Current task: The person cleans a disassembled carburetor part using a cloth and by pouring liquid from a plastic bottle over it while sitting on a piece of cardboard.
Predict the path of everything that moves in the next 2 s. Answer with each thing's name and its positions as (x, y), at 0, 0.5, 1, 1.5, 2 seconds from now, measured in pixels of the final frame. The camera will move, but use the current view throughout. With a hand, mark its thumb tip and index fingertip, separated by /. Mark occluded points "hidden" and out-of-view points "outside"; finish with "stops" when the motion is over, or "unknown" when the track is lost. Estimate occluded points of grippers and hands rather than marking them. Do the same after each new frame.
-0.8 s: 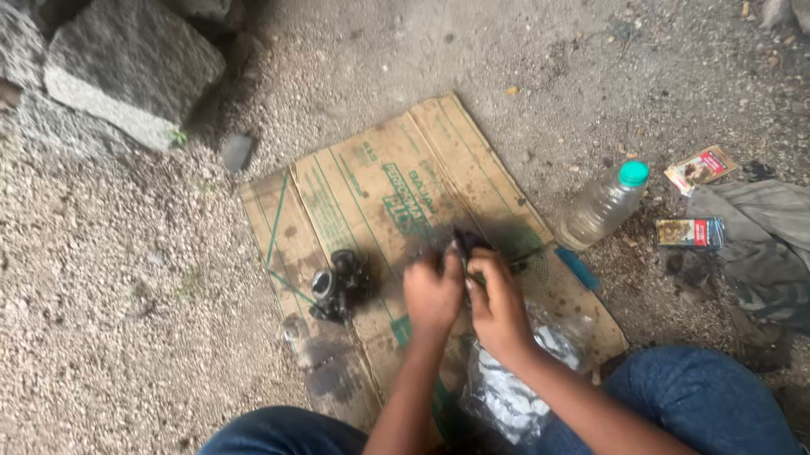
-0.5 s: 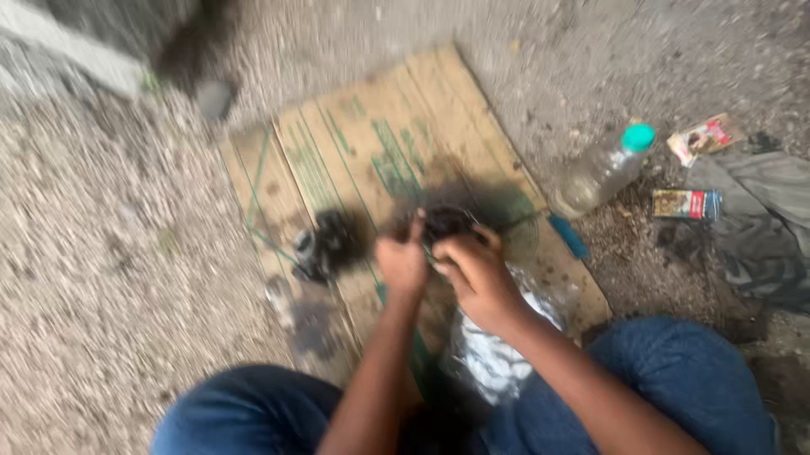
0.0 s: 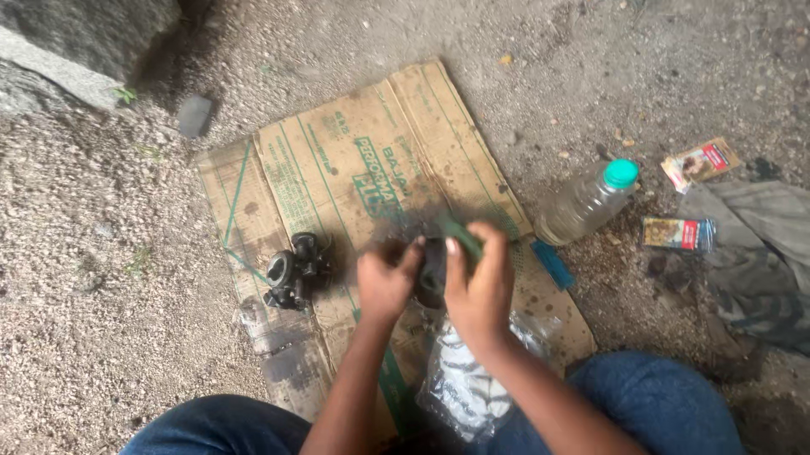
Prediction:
round metal carburetor housing: (432, 272) (426, 262) (417, 258) (425, 271) (409, 261)
green cloth: (459, 240) (438, 261) (464, 267) (488, 250) (412, 270)
left hand: (414, 241)/(406, 252) (415, 229)/(405, 239) (371, 233)/(380, 252) (382, 239)/(394, 255) (357, 239)/(377, 253)
right hand: (443, 247)/(456, 231) (455, 262)/(448, 250) (515, 237)/(524, 218) (501, 227)/(509, 222) (405, 303)/(393, 294)

